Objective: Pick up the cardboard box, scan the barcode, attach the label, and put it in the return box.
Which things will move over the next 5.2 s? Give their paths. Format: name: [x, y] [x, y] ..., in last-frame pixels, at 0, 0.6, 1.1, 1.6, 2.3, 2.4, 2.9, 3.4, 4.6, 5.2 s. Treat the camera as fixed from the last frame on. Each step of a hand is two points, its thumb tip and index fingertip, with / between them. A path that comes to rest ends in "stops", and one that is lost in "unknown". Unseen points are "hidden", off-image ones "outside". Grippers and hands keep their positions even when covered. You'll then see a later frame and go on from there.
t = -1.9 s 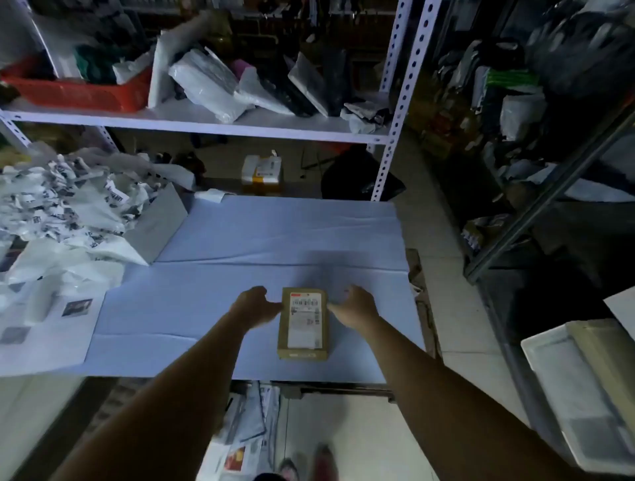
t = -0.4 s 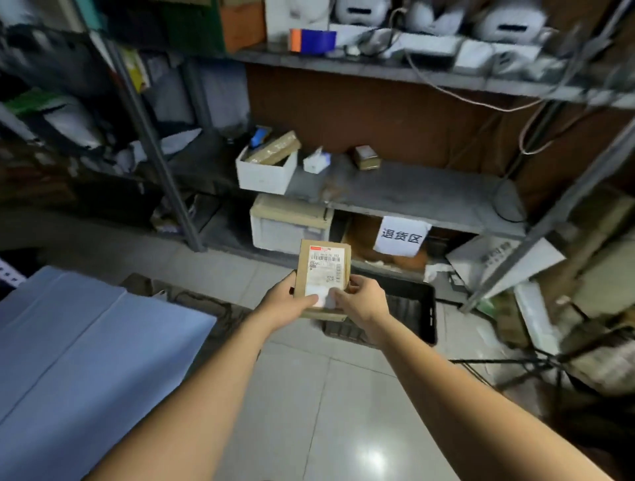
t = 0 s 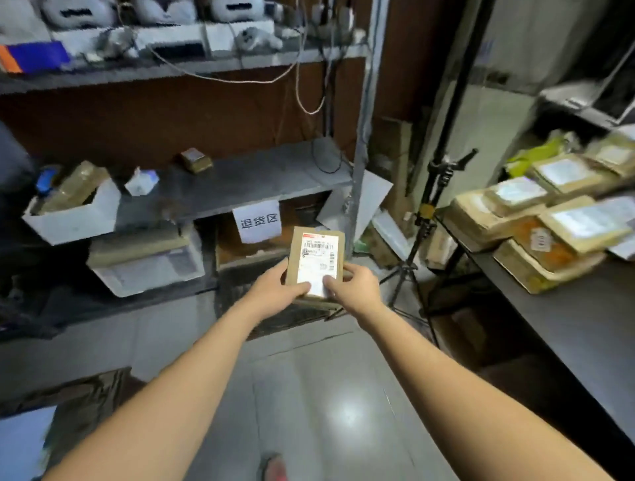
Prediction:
small cardboard box with red-marked shipping label: [316, 264] [550, 285] outside outside outside outside outside outside outside outside
left hand: [310, 284]/[303, 256] [526, 299]/[535, 277] outside outside outside outside outside outside outside outside
right hand: [327, 279]/[329, 269] [551, 305]/[554, 301] outside outside outside outside outside outside outside outside

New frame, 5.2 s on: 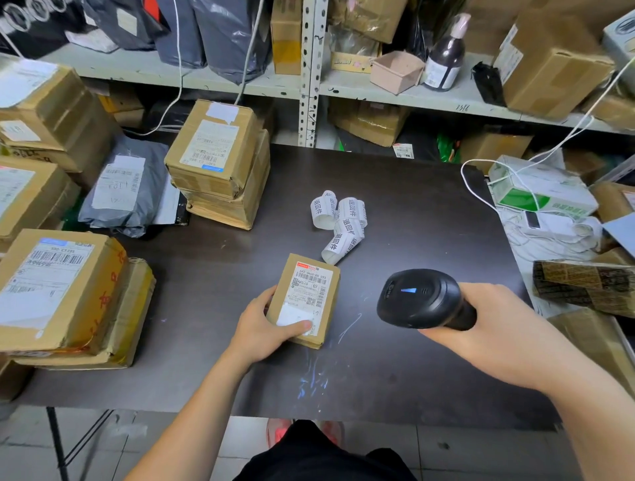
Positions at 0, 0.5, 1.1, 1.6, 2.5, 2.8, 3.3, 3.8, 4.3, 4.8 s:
black handheld barcode scanner: [439, 305] [406, 293] [395, 296] [401, 309] stops
white return sticker with black characters: hidden hidden hidden hidden hidden hidden [316, 244] [326, 243] [329, 245] [311, 243]
left hand: [311, 326]/[294, 291] [316, 325]/[290, 291] [319, 318]/[276, 270] [299, 275]/[270, 260] [294, 261]/[287, 251] [340, 227]/[340, 226] [322, 239]/[313, 212] [333, 237]/[337, 230] [316, 229]/[325, 233] [297, 240]/[294, 221]
right hand: [419, 322]/[441, 319] [404, 315]/[407, 309] [385, 303]/[411, 289] [327, 239]/[336, 232] [357, 227]/[347, 224] [346, 231]/[349, 229] [325, 253]/[320, 229] [334, 232]/[322, 233] [339, 230]/[335, 238] [381, 217]/[385, 208]

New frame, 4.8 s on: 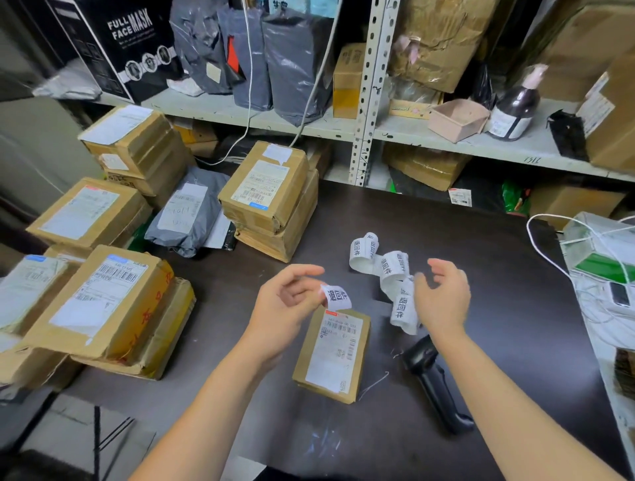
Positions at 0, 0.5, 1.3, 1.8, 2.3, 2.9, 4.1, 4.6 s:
small cardboard box with red-marked shipping label: [333, 352] [333, 352] [333, 352] [314, 346] outside outside outside outside
white return sticker with black characters: [336, 297] [337, 339] [326, 370] [310, 369] outside outside outside outside
left hand: [322, 292]/[322, 271] [319, 332]/[318, 314] [323, 366]/[320, 356] [295, 358]/[302, 328] outside outside outside outside
right hand: [419, 274]/[425, 264] [339, 341]/[351, 324] [340, 360]/[358, 360] [328, 363]/[333, 338] outside/[161, 456] outside outside outside

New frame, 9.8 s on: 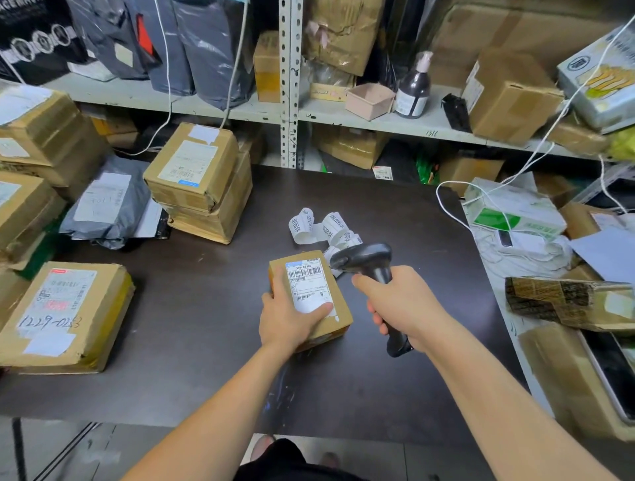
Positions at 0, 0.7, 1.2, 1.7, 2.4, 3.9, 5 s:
cardboard box with orange tape and blue-marked shipping label: [311, 298] [299, 307] [292, 306] stops
black handheld barcode scanner: [379, 284] [387, 294] [377, 304] [382, 321] stops
white return sticker with black characters: hidden hidden hidden hidden [334, 270] [299, 281] [295, 334]
left hand: [333, 305]/[280, 266] [317, 318]/[271, 274] [309, 307]/[267, 266] [280, 277]/[252, 255] [338, 278]/[335, 261] [294, 278]/[288, 254] [276, 329]/[282, 331]
right hand: [357, 276]/[367, 296] [382, 309]/[392, 305] [364, 317]/[390, 303] [335, 257]/[339, 248] [337, 260]/[331, 264] [307, 277]/[309, 262] [303, 326]/[301, 326]

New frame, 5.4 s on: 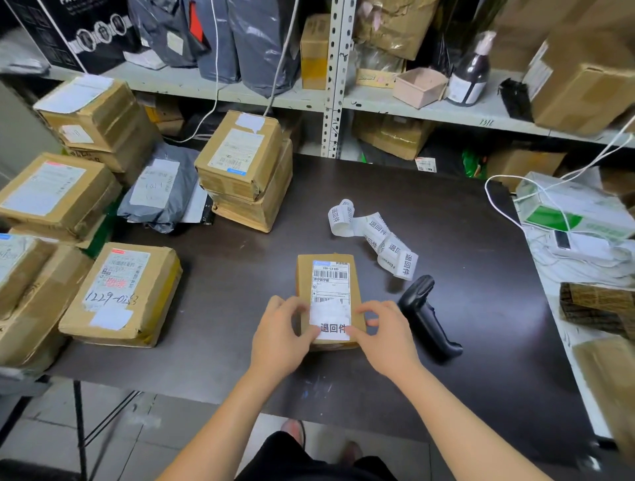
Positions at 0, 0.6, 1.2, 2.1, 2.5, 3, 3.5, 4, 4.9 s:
cardboard box with orange tape and blue-marked shipping label: [329, 300] [320, 293] [160, 429] outside outside outside outside outside outside
white return sticker with black characters: [333, 328] [322, 323] [190, 459] outside outside outside outside outside hidden
left hand: [319, 326]/[308, 306] [311, 316]/[297, 273] [166, 469]/[124, 428] outside outside outside outside outside outside
right hand: [346, 327]/[351, 313] [343, 307]/[332, 295] [209, 413]/[193, 412] outside outside outside outside outside outside

